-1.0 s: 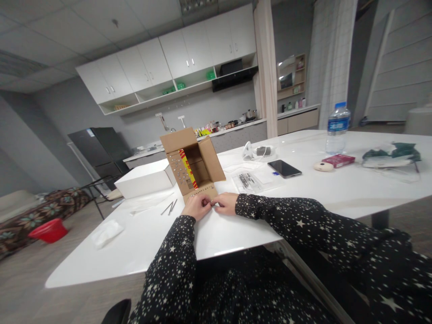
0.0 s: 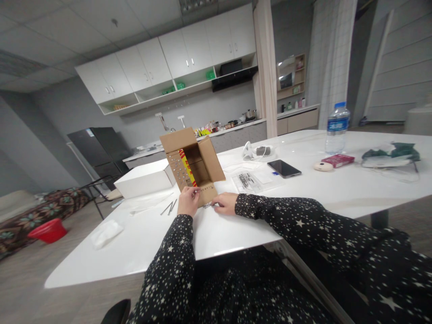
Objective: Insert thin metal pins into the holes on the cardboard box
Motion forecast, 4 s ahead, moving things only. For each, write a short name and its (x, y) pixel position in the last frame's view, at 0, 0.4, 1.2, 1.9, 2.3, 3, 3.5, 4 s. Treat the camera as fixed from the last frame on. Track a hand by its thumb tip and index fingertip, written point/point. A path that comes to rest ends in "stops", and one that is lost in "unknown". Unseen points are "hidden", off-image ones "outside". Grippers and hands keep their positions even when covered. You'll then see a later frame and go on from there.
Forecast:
thin metal pin: (199, 189) (198, 188) (193, 189) stops
left hand: (198, 192)/(200, 190) (197, 189)/(198, 187) (192, 190)/(193, 191) (190, 192)/(191, 192) (189, 193)/(190, 192) (192, 192)/(193, 192) stops

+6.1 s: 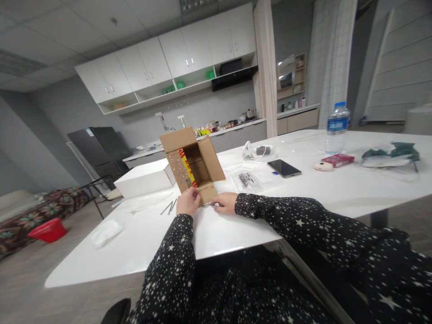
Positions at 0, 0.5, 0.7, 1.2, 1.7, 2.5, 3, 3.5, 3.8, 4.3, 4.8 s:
thin metal pin: hidden hidden hidden hidden (210, 202) (202, 189) (203, 189) (200, 190) (199, 189) stops
left hand: (198, 195)/(199, 194) (208, 200)/(209, 202) (209, 202)/(210, 203) (209, 204)/(209, 204) (210, 203)/(208, 203) (201, 193)/(201, 191) (202, 193)/(204, 190) (200, 193)/(202, 192) (198, 194)/(200, 192) (195, 193)/(196, 192) (195, 194)/(196, 192)

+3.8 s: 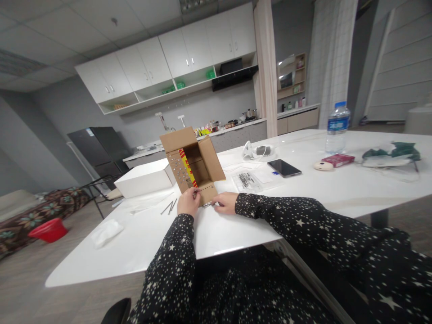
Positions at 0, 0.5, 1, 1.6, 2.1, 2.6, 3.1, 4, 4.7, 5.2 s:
left hand: (198, 194)/(200, 192) (196, 193)/(197, 192) (195, 194)/(196, 192) (196, 194)/(197, 191) (196, 192)/(196, 191) (207, 200)/(208, 201) stops

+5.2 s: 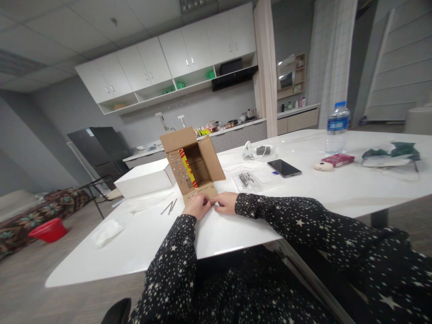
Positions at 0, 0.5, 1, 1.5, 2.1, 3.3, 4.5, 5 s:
thin metal pin: (211, 202) (206, 193) (205, 190) (204, 191) (202, 189) (199, 188) stops
left hand: (209, 202)/(209, 203) (206, 194)/(205, 195) (205, 193)/(205, 191) (204, 194)/(205, 193) (201, 193)/(202, 192) (197, 193)/(199, 191) (196, 190)/(196, 189) (197, 189)/(197, 187)

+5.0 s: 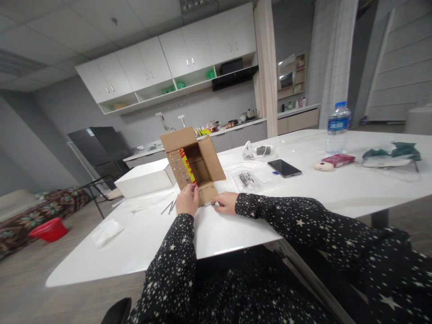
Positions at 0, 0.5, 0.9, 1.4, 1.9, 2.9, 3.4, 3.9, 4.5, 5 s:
thin metal pin: hidden hidden hidden hidden hidden (207, 195) (205, 189) (204, 189) (204, 190) (201, 189)
left hand: (197, 188)/(197, 187) (195, 189)/(196, 188) (196, 192)/(197, 190) (207, 199)/(208, 200) (210, 202)/(210, 203) (206, 196)/(206, 197) (204, 193)/(204, 192) (204, 192)/(204, 191) (203, 194)/(205, 192) (200, 193)/(202, 191)

